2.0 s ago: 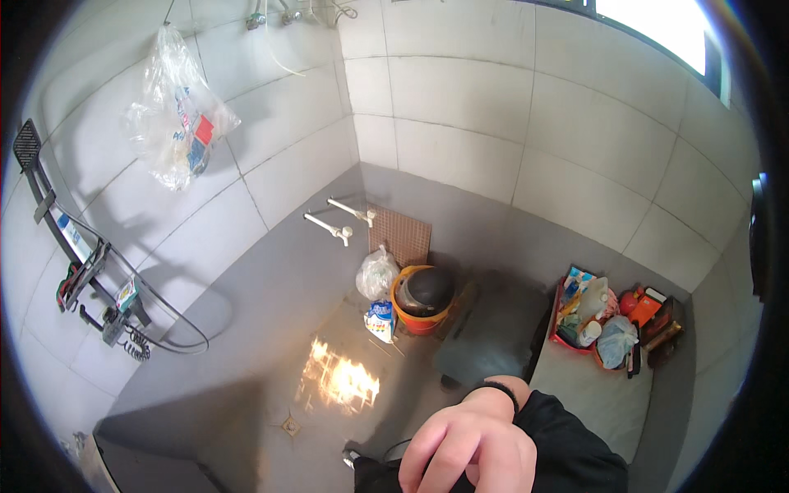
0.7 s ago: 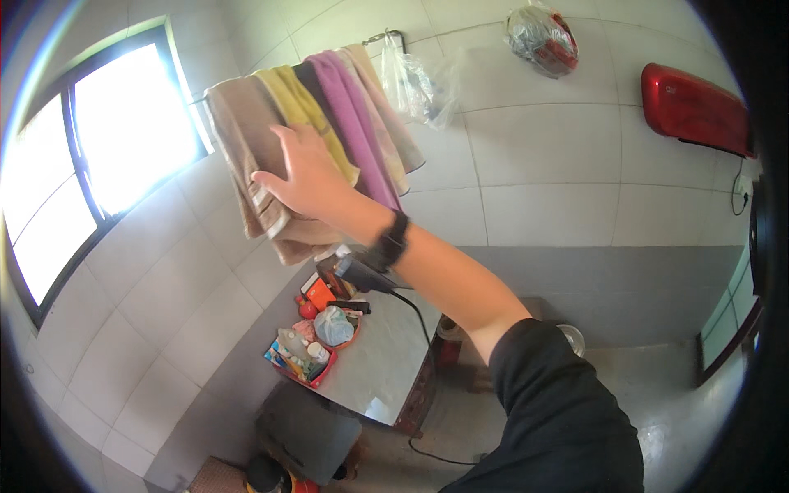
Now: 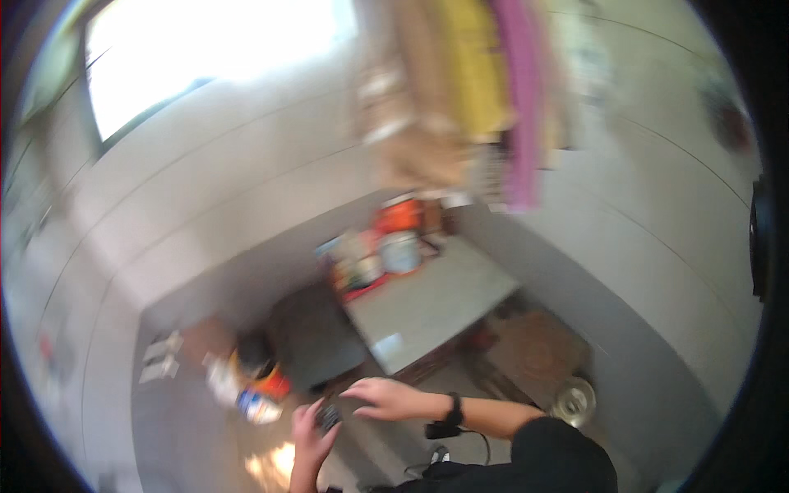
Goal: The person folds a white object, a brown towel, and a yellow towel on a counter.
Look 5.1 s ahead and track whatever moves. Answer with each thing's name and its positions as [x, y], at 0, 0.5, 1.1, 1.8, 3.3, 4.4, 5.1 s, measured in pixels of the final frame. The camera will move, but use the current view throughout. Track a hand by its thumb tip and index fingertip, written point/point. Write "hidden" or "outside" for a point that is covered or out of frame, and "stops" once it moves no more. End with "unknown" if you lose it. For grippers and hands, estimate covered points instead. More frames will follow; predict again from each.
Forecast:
small metallic scouring ball: [327, 418] outside outside hidden hidden hidden hidden
left hand: [343, 427]/[326, 403] outside unknown
right hand: [360, 414]/[348, 396] outside outside unknown

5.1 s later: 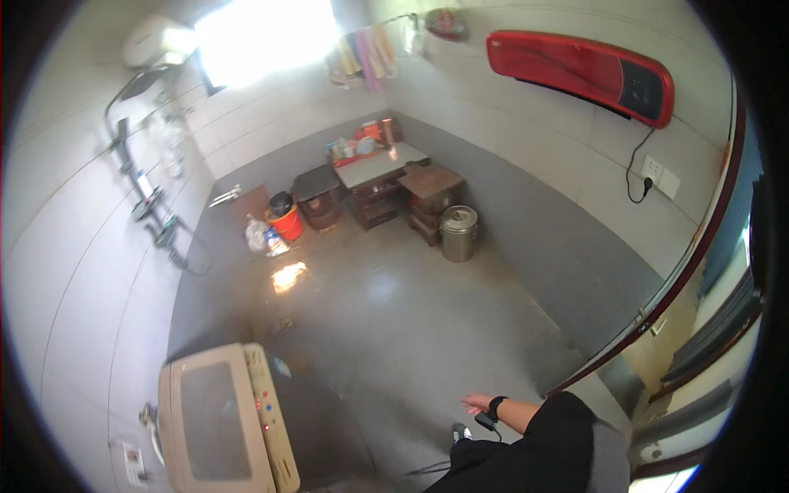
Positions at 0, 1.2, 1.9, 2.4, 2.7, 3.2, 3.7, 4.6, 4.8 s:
brown towel with striped end: [337, 64] [337, 64] [337, 64] [330, 60] [330, 64] [331, 69] [331, 71] [317, 169] [304, 176]
left hand: outside/[363, 492] [318, 260]/[320, 266] [297, 228]/[298, 232] [302, 168]/[300, 169] [306, 125]/[306, 122] [322, 83]/[324, 82] [332, 83]/[332, 82] [318, 170]/[321, 173] [304, 180]/[308, 184]
right hand: [461, 399]/[463, 402] [471, 311]/[470, 315] [367, 127]/[369, 128] [335, 75]/[342, 66] [335, 83]/[334, 75] [337, 98]/[337, 88] [341, 110]/[336, 103] [343, 71]/[345, 65] [338, 54]/[348, 47]

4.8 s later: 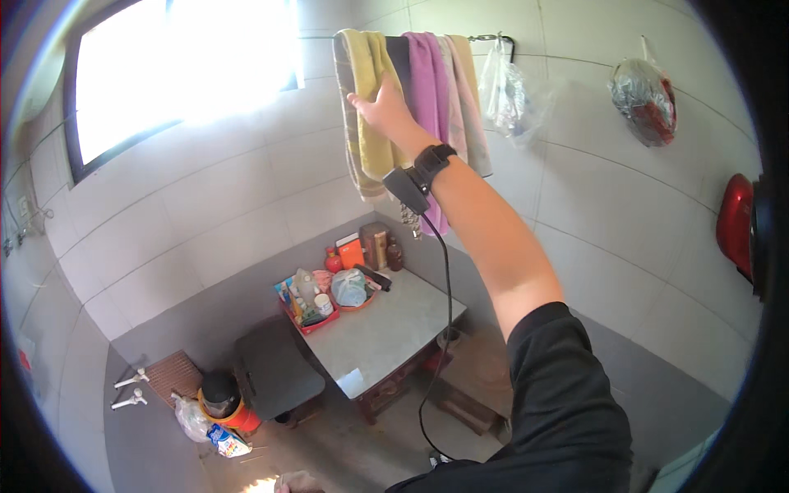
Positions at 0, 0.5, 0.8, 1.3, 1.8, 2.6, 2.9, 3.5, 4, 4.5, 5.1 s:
brown towel with striped end: [300, 483] outside outside [320, 457] [383, 452] [380, 444] [352, 370] [354, 324] [385, 355] [363, 350] [361, 370]
yellow and taupe patterned towel: [370, 111] [341, 162] [341, 162] [341, 162] [341, 162] hidden hidden hidden hidden hidden hidden
left hand: [298, 479]/[305, 477] [277, 485]/outside [264, 487]/[261, 486] [267, 461]/[265, 455] [283, 466]/[289, 456] [280, 483]/[279, 481] [259, 401]/[260, 398] [317, 379]/[324, 368] [364, 401]/[367, 390] [340, 387]/[338, 387] [349, 407]/[352, 410]
right hand: [352, 96]/[384, 74] [301, 444]/[280, 435] [300, 489]/[277, 476] [355, 434]/[350, 424] [471, 435]/[476, 427] [461, 393]/[472, 379] [417, 323]/[425, 316] [450, 301]/[446, 298] [465, 327]/[465, 330] [352, 372]/[345, 368] [398, 367]/[402, 357]

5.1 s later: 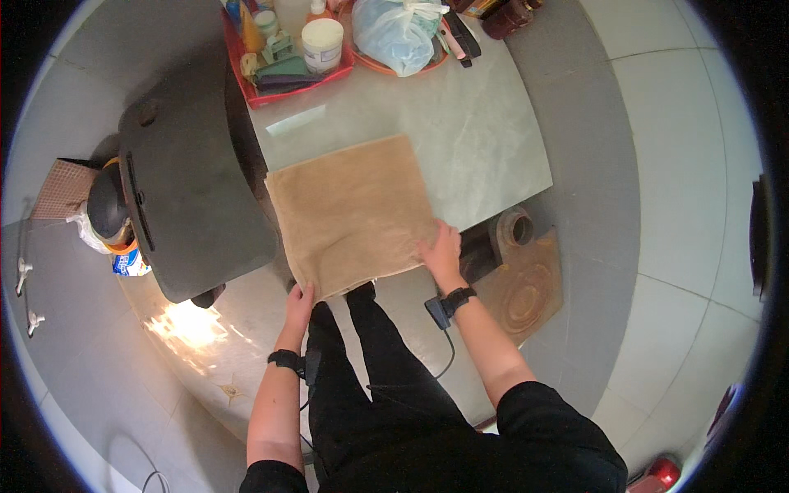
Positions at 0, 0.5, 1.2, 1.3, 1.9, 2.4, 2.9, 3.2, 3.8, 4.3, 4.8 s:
brown towel with striped end: [353, 216] [357, 221] [380, 243] [382, 247] [434, 99] [364, 214] [369, 205] [357, 191] [363, 181] [374, 176] [379, 182]
left hand: [314, 283]/[314, 279] [321, 292]/[325, 289] [316, 323]/[316, 315] [315, 324]/[315, 316] [242, 219]/[253, 204] [337, 297]/[336, 289] [311, 279]/[306, 263] [286, 213]/[273, 188] [339, 237]/[337, 201] [344, 238]/[342, 204] [338, 244]/[334, 210]
right hand: [422, 241]/[436, 221] [435, 245]/[442, 238] [457, 282]/[456, 266] [463, 280]/[460, 267] [561, 144]/[544, 127] [452, 237]/[446, 232] [456, 217]/[451, 209] [420, 170]/[424, 146] [429, 171]/[439, 165] [439, 167]/[448, 160] [440, 186]/[452, 183]

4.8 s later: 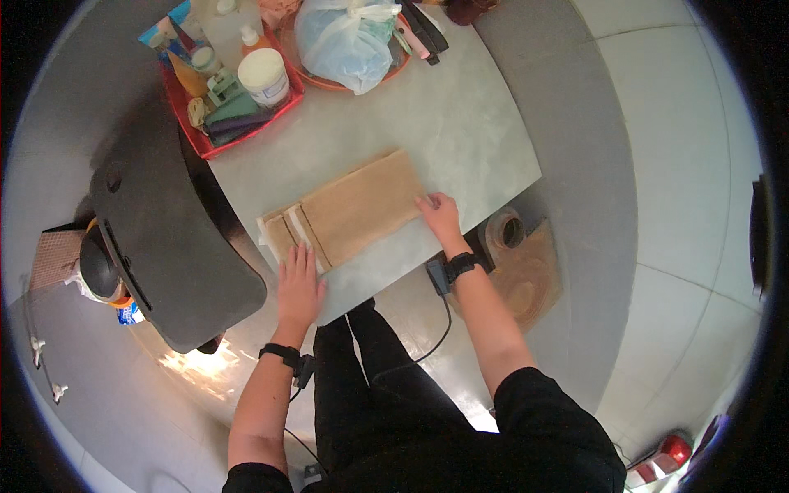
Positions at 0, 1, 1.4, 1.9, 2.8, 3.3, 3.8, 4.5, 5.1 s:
yellow and taupe patterned towel: hidden hidden hidden hidden outside [461, 471] [411, 479] [318, 19] [351, 250]
left hand: [321, 282]/[311, 249] [256, 419]/[234, 408] [291, 479]/[270, 463] outside outside outside outside unknown
right hand: [417, 201]/[430, 194] [492, 329]/[493, 305] unknown

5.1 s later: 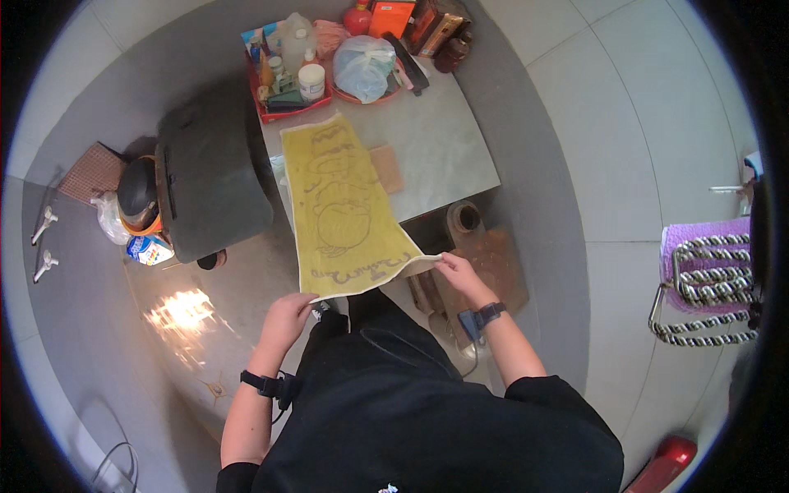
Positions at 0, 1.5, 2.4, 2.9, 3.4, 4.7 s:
yellow and taupe patterned towel: [343, 210] [328, 170] [340, 94] [337, 40] [341, 92] [347, 183]
left hand: [312, 306]/[317, 296] [308, 238]/[302, 242] [261, 58]/[262, 75] [225, 8]/[228, 22] [247, 56]/[245, 71] [298, 241]/[296, 248]
right hand: [438, 263]/[438, 264] [377, 211]/[386, 205] [429, 83]/[424, 84] [448, 50]/[441, 45] [435, 62]/[426, 62] [410, 213]/[413, 213]

